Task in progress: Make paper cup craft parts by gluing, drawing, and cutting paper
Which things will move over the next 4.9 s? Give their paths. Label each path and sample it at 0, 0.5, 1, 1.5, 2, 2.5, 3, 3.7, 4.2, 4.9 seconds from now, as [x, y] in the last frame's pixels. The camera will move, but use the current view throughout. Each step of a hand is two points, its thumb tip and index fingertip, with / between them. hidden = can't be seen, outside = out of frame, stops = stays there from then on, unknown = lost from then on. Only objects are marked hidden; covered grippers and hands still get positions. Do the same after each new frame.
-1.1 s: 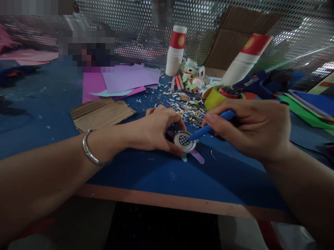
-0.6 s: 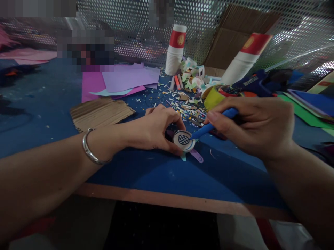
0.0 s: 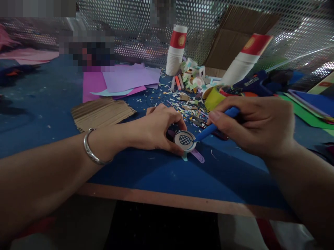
blue marker pen: [216, 125] [212, 123] [212, 123] [212, 123] [208, 124] [207, 124] [206, 130] [207, 128] [208, 130] [203, 132]
right hand: [209, 115]/[213, 125] [207, 114]/[210, 124] [206, 114]/[208, 125] [205, 116]/[208, 125] [202, 118]/[203, 127] [201, 118]/[201, 126] [199, 121]/[200, 129] [200, 118]/[200, 129] [201, 121]/[200, 129] [197, 122]/[198, 133]

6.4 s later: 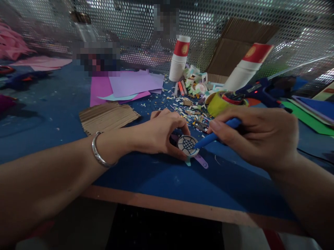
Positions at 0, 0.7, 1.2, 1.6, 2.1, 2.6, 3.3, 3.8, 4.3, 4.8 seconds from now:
blue marker pen: [217, 134] [219, 136] [222, 131] [215, 129] [212, 128] [212, 128] [212, 127] [211, 128] [207, 131] [207, 132]
right hand: [211, 124]/[215, 137] [212, 124]/[217, 137] [216, 119]/[216, 129] [209, 119]/[212, 132] [207, 119]/[208, 130] [208, 120]/[211, 132] [206, 120]/[209, 131] [206, 121]/[207, 133] [203, 124]/[204, 135] [202, 126]/[204, 136]

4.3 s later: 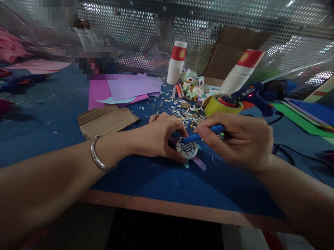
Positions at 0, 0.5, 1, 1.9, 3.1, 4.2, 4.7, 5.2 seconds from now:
blue marker pen: [203, 134] [203, 135] [205, 133] [206, 139] [205, 136] [208, 143] stops
right hand: [199, 128]/[200, 138] [198, 129]/[200, 139] [199, 127]/[202, 137] [199, 131]/[201, 141] [199, 130]/[201, 141] [201, 131]/[207, 147] stops

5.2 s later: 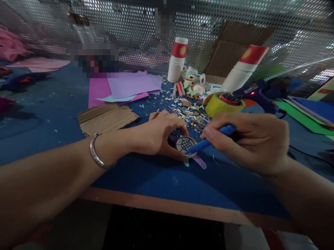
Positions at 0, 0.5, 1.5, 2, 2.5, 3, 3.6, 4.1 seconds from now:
blue marker pen: [210, 140] [213, 138] [215, 138] [215, 138] [213, 139] [217, 135] [218, 135] [215, 132]
right hand: [203, 130]/[208, 143] [204, 130]/[207, 139] [208, 129]/[212, 141] [208, 129]/[214, 143] [207, 129]/[213, 143] [212, 126]/[215, 138] [212, 124]/[217, 136] [209, 121]/[216, 134]

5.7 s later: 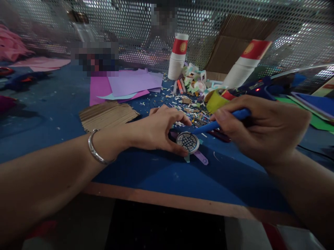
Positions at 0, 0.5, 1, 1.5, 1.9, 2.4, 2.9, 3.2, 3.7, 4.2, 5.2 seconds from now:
blue marker pen: [219, 123] [211, 118] [187, 95] [207, 114] [201, 125] [192, 123] [183, 121] stops
paper turtle with patterned round shell: [188, 143] [187, 143] [187, 143] [187, 143] [188, 142] [186, 121] [168, 112] [169, 109] [178, 79] [200, 68] [196, 60]
left hand: [188, 155]/[190, 128] [197, 127]/[193, 124] [177, 104]/[172, 104] [190, 109]/[188, 97] [198, 161]/[189, 132] [189, 132]/[190, 111] [178, 120]/[175, 103] [178, 104]/[171, 106] [183, 70]/[176, 68] [203, 66]/[198, 61] [204, 74]/[203, 68]
right hand: [216, 114]/[216, 122] [204, 113]/[204, 113] [214, 97]/[208, 90] [200, 116]/[199, 115] [199, 126]/[203, 127] [199, 112]/[203, 125] [197, 118]/[196, 121] [197, 118]/[196, 122] [195, 121]/[193, 126] [195, 121]/[193, 125] [192, 124]/[189, 129]

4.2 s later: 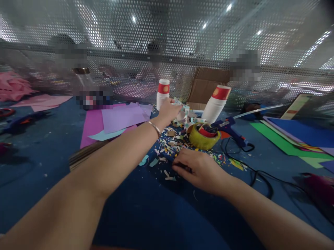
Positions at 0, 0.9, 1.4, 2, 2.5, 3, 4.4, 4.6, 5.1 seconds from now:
paper turtle with patterned round shell: [181, 111] [177, 104] hidden hidden hidden hidden hidden hidden hidden
red and white paper cup: [164, 88] [164, 88] [163, 88] [163, 88] [162, 83] hidden [187, 138] [188, 140] [172, 152]
red and white paper cup: hidden hidden hidden hidden hidden hidden [160, 145] [148, 133] [143, 154]
left hand: [182, 110]/[179, 106] [185, 115]/[184, 109] [164, 89]/[159, 86] [163, 89]/[159, 87] [166, 89]/[158, 81] unknown
right hand: [175, 166]/[174, 168] [173, 169]/[172, 173] [172, 166]/[173, 171] [172, 165]/[173, 170] [172, 166]/[173, 170] [176, 155]/[175, 157] [192, 149]/[198, 144] [192, 150]/[199, 144] [177, 166]/[181, 153]

